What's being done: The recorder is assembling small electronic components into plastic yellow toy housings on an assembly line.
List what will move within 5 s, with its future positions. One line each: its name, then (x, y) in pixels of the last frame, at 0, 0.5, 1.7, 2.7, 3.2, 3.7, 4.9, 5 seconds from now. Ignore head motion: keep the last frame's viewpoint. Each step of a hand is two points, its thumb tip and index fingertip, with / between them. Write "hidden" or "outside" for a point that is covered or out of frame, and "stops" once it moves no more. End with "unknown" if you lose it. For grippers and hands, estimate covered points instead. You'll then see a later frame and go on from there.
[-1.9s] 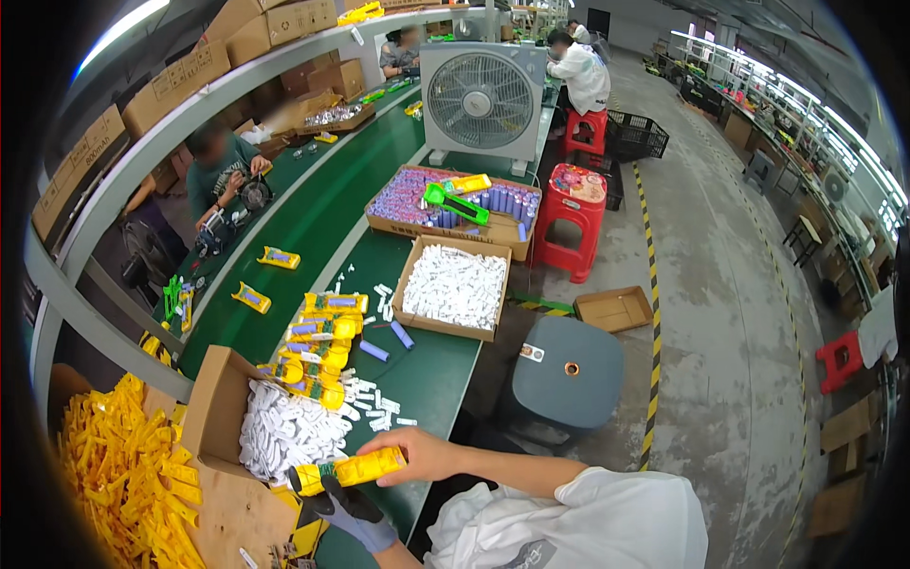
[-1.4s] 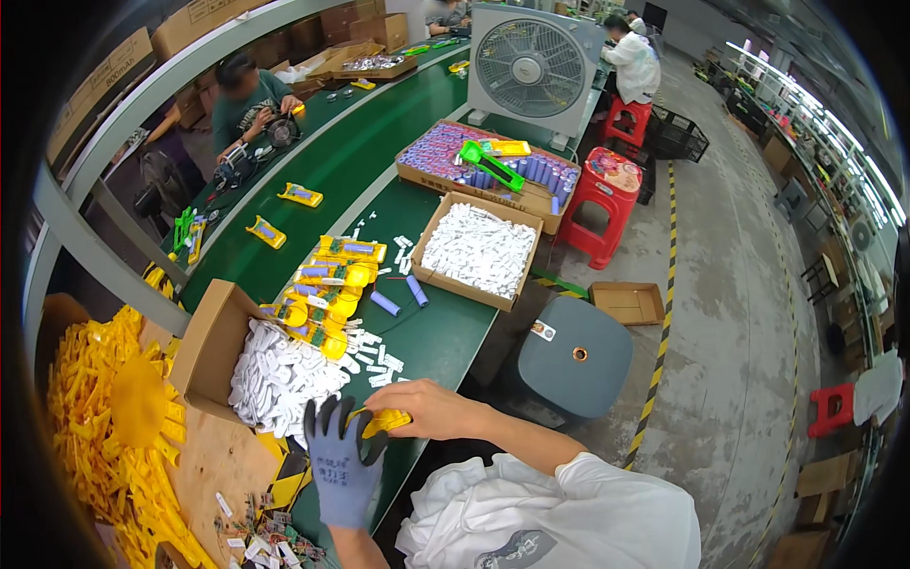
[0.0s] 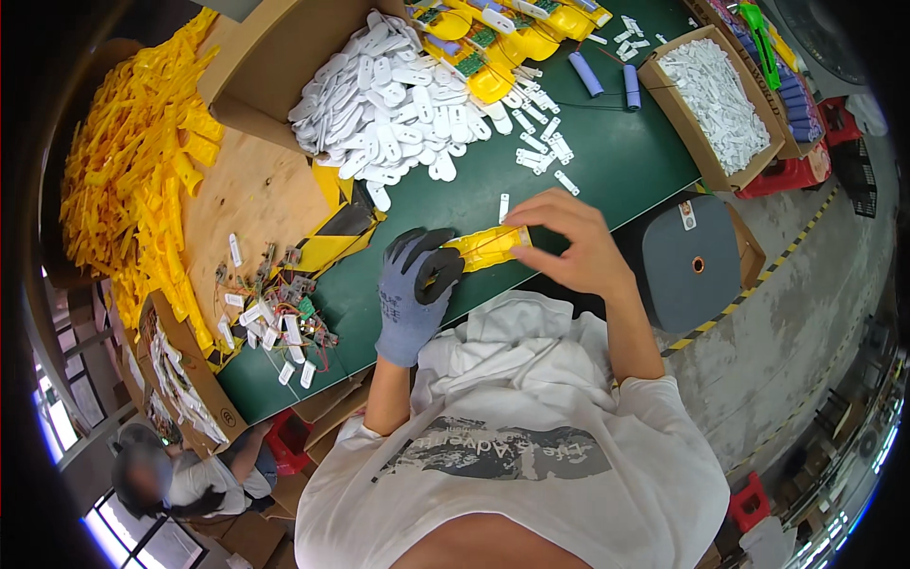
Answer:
purple cylindrical battery: (586, 74) (586, 74) (492, 239) (482, 246) (484, 246) (485, 246) (495, 254) (502, 256)
small white plastic strip: (566, 182) (566, 182) (566, 182) (566, 182) (545, 219) (522, 233) (532, 251) (543, 255)
left hand: (455, 269)/(451, 257) (457, 267)/(453, 256) (461, 263)/(458, 246) (459, 265)/(453, 244) (464, 265)/(456, 243) (466, 264)/(459, 244) (479, 272)/(468, 241) (482, 275)/(460, 242)
right hand: (522, 247)/(519, 221) (620, 89)/(631, 83) (508, 250)/(502, 245) (575, 193)/(578, 185) (556, 212)/(557, 201) (531, 235)/(529, 226) (531, 268)/(512, 230) (541, 268)/(529, 231)

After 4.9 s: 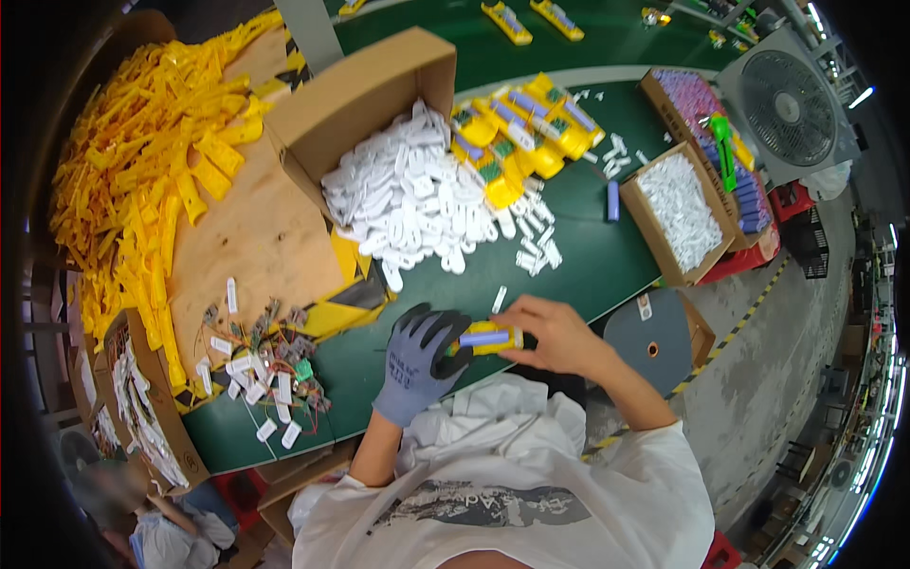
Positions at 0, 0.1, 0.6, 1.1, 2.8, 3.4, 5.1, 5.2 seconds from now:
yellow plastic housing: (476, 340) (478, 339) (512, 75) (431, 23) (402, 24) (309, 83) (312, 43) (312, 43)
purple cylindrical battery: (485, 339) (493, 340) (568, 97) (456, 25) (435, 29) (338, 88) hidden hidden
left hand: (466, 354)/(462, 325) (471, 356)/(459, 326) (566, 383)/(576, 368) (577, 379)/(585, 363) (568, 372)/(571, 354) (531, 327)/(531, 310) (418, 335)/(413, 308) (363, 335)/(350, 312)
right hand: (512, 352)/(499, 318) (521, 352)/(513, 320) (570, 127)/(587, 105) (449, 40)/(473, 33) (434, 44)/(459, 39) (323, 91)/(358, 91) (664, 445)/(658, 438) (470, 477)/(463, 465)

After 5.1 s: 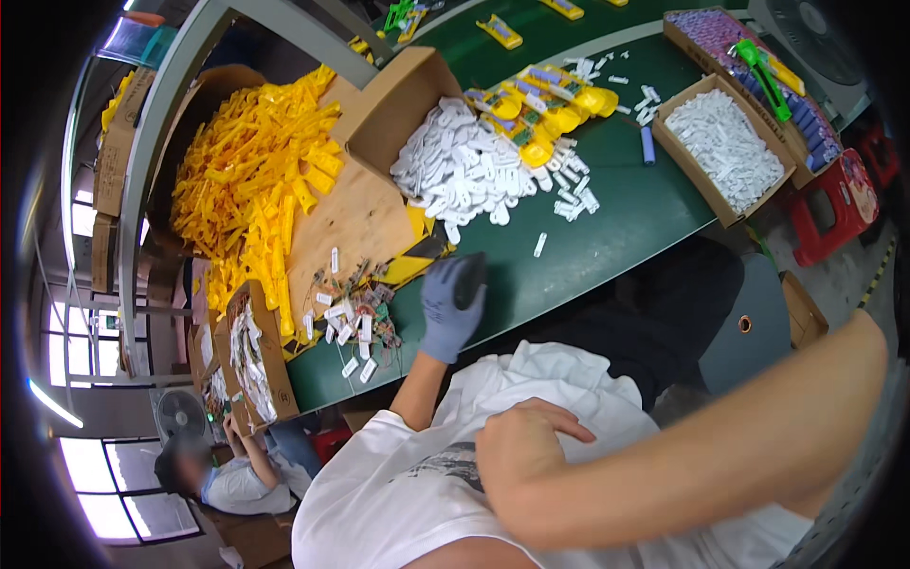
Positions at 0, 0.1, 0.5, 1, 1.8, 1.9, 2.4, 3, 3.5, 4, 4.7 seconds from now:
yellow plastic housing: hidden hidden hidden (264, 220) (510, 379) (521, 374) (302, 299) (436, 222) (463, 261) (461, 252) (417, 210)
green circuit board with wires and white tab: hidden hidden hidden hidden (321, 271) (305, 251) (373, 194) (521, 233) (522, 247) (539, 260) (565, 280)
left hand: (480, 290)/(470, 262) (435, 291)/(422, 269) (321, 209)/(300, 200) (272, 222)/(261, 220) (510, 385)/(521, 358) (527, 400)/(537, 363) (333, 299)/(299, 289) (467, 229)/(436, 209) (489, 262)/(459, 240) (483, 262)/(451, 246) (428, 206)/(418, 193)
right hand: (753, 443)/(747, 434) (540, 451)/(536, 439) (478, 392)/(469, 377) (457, 337)/(452, 326) (332, 280)/(339, 261) (320, 270)/(328, 258) (368, 191)/(357, 181) (530, 240)/(528, 223) (522, 260)/(521, 223) (558, 270)/(558, 243) (558, 297)/(574, 221)

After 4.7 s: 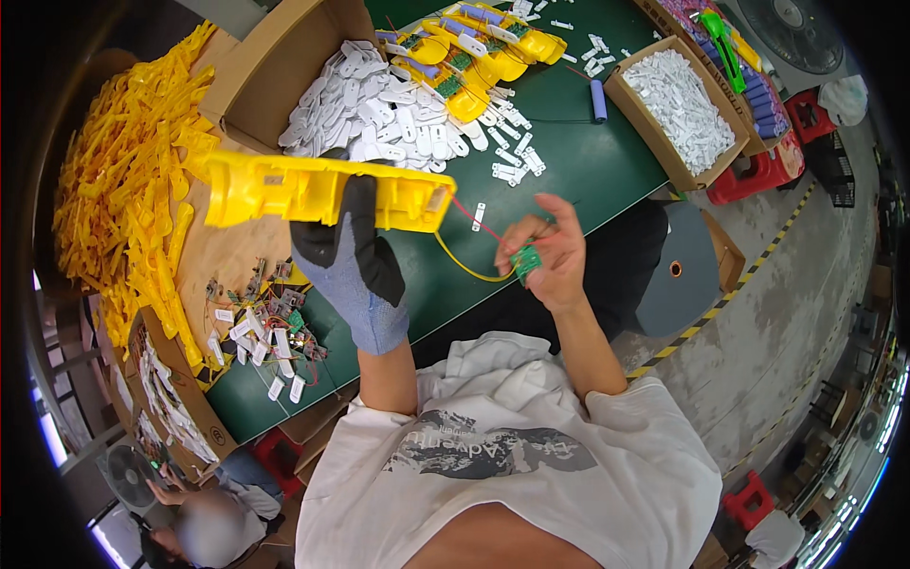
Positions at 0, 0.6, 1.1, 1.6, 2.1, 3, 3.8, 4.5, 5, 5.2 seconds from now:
yellow plastic housing: (330, 195) (300, 229) (494, 277) (434, 230) (411, 231) (445, 240) (436, 229) (470, 234) stops
green circuit board with wires and white tab: (525, 260) (519, 229) (471, 205) (471, 220) (461, 223) (485, 257) (488, 243) (477, 211) stops
left hand: (345, 188)/(327, 170) (331, 211)/(283, 198) (483, 272)/(479, 233) (481, 257)/(449, 220) (444, 235)/(438, 214) (455, 250)/(472, 235) (475, 253)/(460, 217) (449, 223)/(473, 217) stops
right hand: (518, 282)/(529, 188) (511, 204)/(523, 174) (472, 161)/(485, 202) (495, 225)/(484, 211) (555, 191)/(543, 169) (497, 271)/(495, 242) (501, 245)/(494, 224) (483, 214)/(483, 198) stops

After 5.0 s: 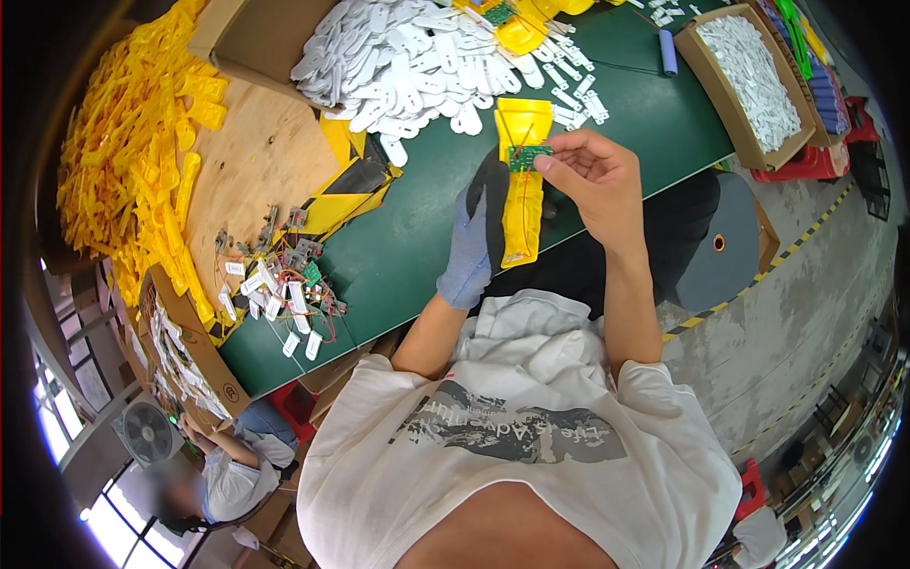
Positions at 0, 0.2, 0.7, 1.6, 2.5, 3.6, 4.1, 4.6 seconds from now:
yellow plastic housing: (522, 182) (518, 182) (515, 186) (515, 197) (493, 207) (504, 220) (505, 209) (514, 212)
green circuit board with wires and white tab: (529, 158) (525, 157) (515, 160) (511, 173) (484, 182) (484, 206) (483, 198) (494, 210)
white oval plastic cover: hidden hidden hidden hidden hidden (526, 95) (536, 196) (545, 207)
left hand: (498, 168)/(524, 163) (496, 167)/(519, 161) (503, 167)/(518, 157) (514, 192)/(506, 175) (471, 184)/(472, 159) (492, 200)/(491, 189) (495, 190)/(493, 174) (511, 193)/(509, 177)
right hand: (539, 160)/(541, 146) (533, 161)/(536, 150) (539, 160)/(540, 170) (532, 173)/(536, 185) (605, 109)/(616, 106) (514, 109)/(524, 97) (541, 194)/(540, 182) (537, 211)/(539, 195)

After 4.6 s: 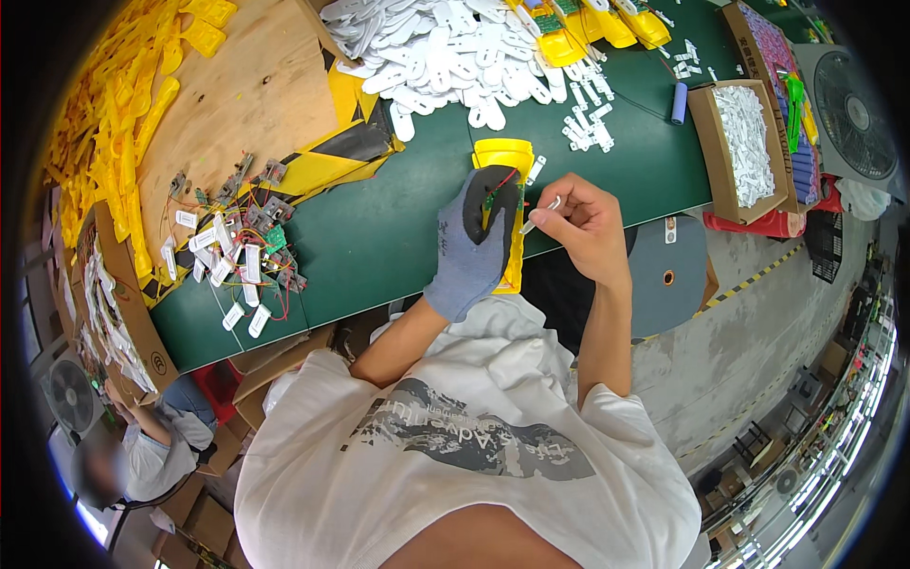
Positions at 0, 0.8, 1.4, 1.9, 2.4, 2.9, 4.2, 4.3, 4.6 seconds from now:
yellow plastic housing: (508, 213) (503, 210) (516, 191) (481, 175) (508, 207) (500, 221) stops
small white plastic strip: (536, 169) (536, 169) (536, 169) (536, 169) (536, 169) (536, 169) (551, 219) stops
green circuit board with wires and white tab: (488, 208) (510, 194) (481, 173) (452, 154) hidden hidden hidden hidden hidden
white oval plastic cover: (540, 215) (523, 196) (538, 194) hidden hidden hidden hidden hidden hidden
left hand: (509, 195)/(509, 178) (506, 195)/(504, 178) (522, 205)/(523, 174) (416, 201)/(377, 155) (485, 220)/(499, 197) (462, 236)/(467, 218) (469, 241)/(472, 228) stops
right hand: (532, 217)/(537, 202) (516, 220)/(521, 177) (530, 219)/(535, 176) (503, 231)/(526, 173) (523, 235)/(533, 171) (544, 211)/(543, 174) (555, 223)/(554, 197) (551, 224)/(552, 193) (672, 108)/(679, 111)

